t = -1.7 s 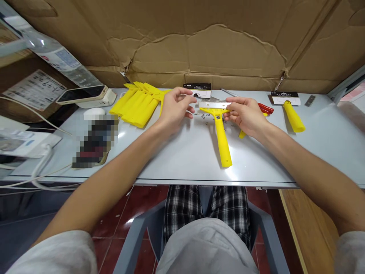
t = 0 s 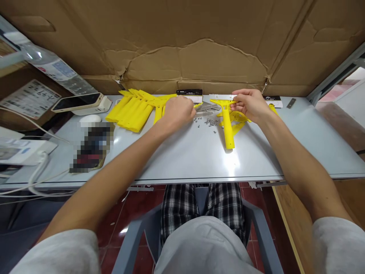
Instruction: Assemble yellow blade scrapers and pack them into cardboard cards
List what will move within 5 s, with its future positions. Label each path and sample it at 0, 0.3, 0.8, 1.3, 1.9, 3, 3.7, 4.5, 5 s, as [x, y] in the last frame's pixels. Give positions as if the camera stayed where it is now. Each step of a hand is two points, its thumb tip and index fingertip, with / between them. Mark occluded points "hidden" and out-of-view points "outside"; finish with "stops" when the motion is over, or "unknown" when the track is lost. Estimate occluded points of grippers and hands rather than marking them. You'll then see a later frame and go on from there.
yellow scraper handle with metal blade: [227, 122] [223, 126] [217, 132] [217, 133] stops
yellow plastic clamp plate: [197, 106] [187, 100] [186, 100] [188, 99] [202, 108] [207, 104] [207, 109] stops
left hand: [194, 113]/[188, 113] [186, 110]/[183, 105] [184, 101]/[181, 99] [182, 98]/[179, 87] [192, 101]/[189, 103] [194, 108]/[193, 103] [197, 109]/[195, 104] [196, 112]/[199, 108] [197, 110]/[199, 107]
right hand: [233, 99]/[233, 94] [227, 105]/[226, 100] [220, 108]/[220, 104] stops

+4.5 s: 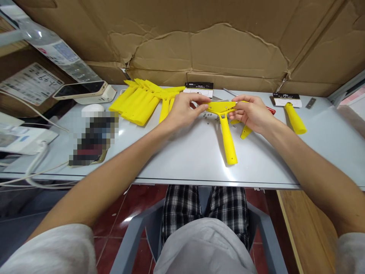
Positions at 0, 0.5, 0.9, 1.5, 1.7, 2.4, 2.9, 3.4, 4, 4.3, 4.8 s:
left hand: [207, 107]/[210, 103] [209, 105]/[211, 101] [214, 108]/[211, 105] [209, 109]/[210, 104] [209, 110]/[209, 102] [209, 109]/[208, 100] [208, 103]/[207, 103] [208, 106]/[207, 105] [212, 110]/[209, 110] [212, 110]/[209, 111] [208, 107]/[207, 109]
right hand: [231, 106]/[232, 101] [231, 106]/[233, 101] [229, 104]/[232, 101] [229, 105]/[230, 101] [228, 103]/[229, 101] [228, 104]/[231, 101] [231, 104]/[233, 99] [229, 104]/[233, 100] [227, 108]/[231, 101] [225, 111]/[230, 103] [227, 106]/[230, 102]

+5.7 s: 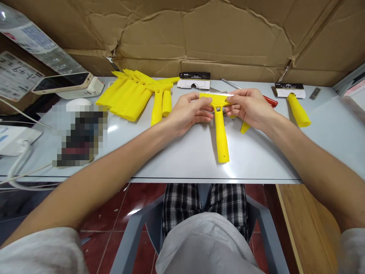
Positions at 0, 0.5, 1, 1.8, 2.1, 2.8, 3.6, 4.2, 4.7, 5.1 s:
left hand: [212, 101]/[209, 102] [215, 103]/[213, 107] [216, 104]/[213, 107] [203, 92]/[206, 91] [203, 98]/[203, 90] [204, 98]/[206, 88] [207, 94]/[206, 93] [211, 99]/[208, 94] [207, 102]/[208, 96] [208, 99]/[206, 97]

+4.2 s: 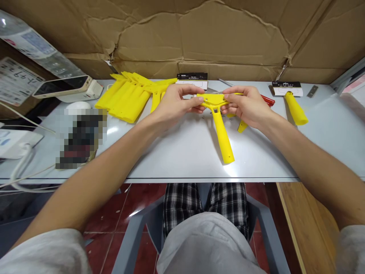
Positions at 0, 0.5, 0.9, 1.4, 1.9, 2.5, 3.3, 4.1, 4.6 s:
yellow scraper handle with metal blade: [221, 131] [221, 131] [218, 131] [216, 131] [217, 132] [218, 131] [221, 130] [218, 130] [227, 115]
yellow plastic clamp plate: [212, 98] [212, 100] [213, 100] [213, 99] [213, 101] [212, 101] [213, 100] [214, 102] [225, 88]
left hand: [207, 99]/[205, 94] [204, 102]/[205, 96] [204, 99]/[203, 97] [206, 100]/[203, 97] [207, 103]/[205, 100] [202, 98]/[201, 102] [201, 99]/[205, 95] [201, 100]/[203, 104] [198, 108]/[200, 107]
right hand: [224, 98]/[224, 94] [223, 97]/[223, 94] [223, 96]/[224, 95] [220, 92]/[222, 96] [218, 93]/[221, 98] [221, 98]/[224, 94] [224, 95]/[223, 94] [225, 99]/[223, 95] [239, 87]/[239, 83]

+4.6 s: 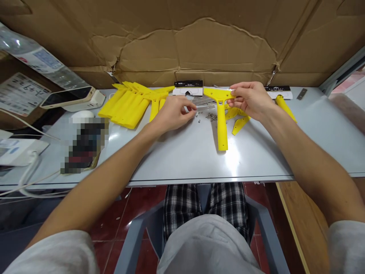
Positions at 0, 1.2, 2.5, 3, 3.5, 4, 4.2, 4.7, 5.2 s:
yellow scraper handle with metal blade: [221, 119] [214, 133] [215, 130] [215, 128] [202, 123] [197, 118] [196, 118] [187, 117] [186, 115]
yellow plastic clamp plate: [218, 94] [210, 108] [211, 105] [210, 103] [210, 101] [209, 105] [208, 106] [203, 90] [197, 89]
left hand: [194, 113]/[196, 112] [200, 111]/[202, 113] [194, 109]/[201, 106] [193, 108]/[198, 100] [208, 124]/[204, 98] [203, 120]/[206, 102] [201, 120]/[205, 103] [202, 111]/[205, 101] [199, 109]/[192, 107]
right hand: [231, 93]/[231, 89] [219, 105]/[218, 101] [221, 103]/[220, 99] [222, 101]/[221, 98] [220, 103]/[222, 99] [214, 113]/[210, 100] [213, 114]/[210, 101] [231, 91]/[232, 94] [246, 95]/[241, 95]

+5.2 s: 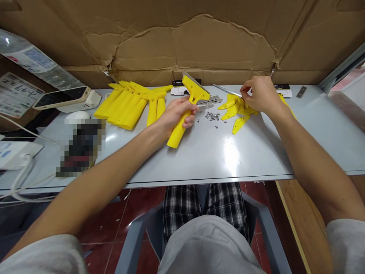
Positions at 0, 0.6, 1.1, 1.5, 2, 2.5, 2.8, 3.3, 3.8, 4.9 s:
yellow scraper handle with metal blade: [185, 114] [185, 114] [185, 114] [190, 118] [192, 121] stops
yellow plastic clamp plate: [196, 88] [196, 87] [196, 86] [203, 95] stops
small metal screw: hidden hidden [221, 123] [220, 102] [215, 105] stops
left hand: [198, 108]/[190, 106] [200, 104]/[190, 106] [198, 107]/[188, 108] [201, 118]/[198, 113] [205, 119]/[200, 114] stops
right hand: [245, 94]/[240, 94] [229, 123]/[225, 121] [227, 120]/[222, 123] [216, 101]/[225, 95] [212, 106]/[226, 102] [211, 107]/[221, 105] [209, 107]/[218, 106] [211, 106]/[217, 106] [214, 107]/[216, 107] [214, 105]/[217, 105]

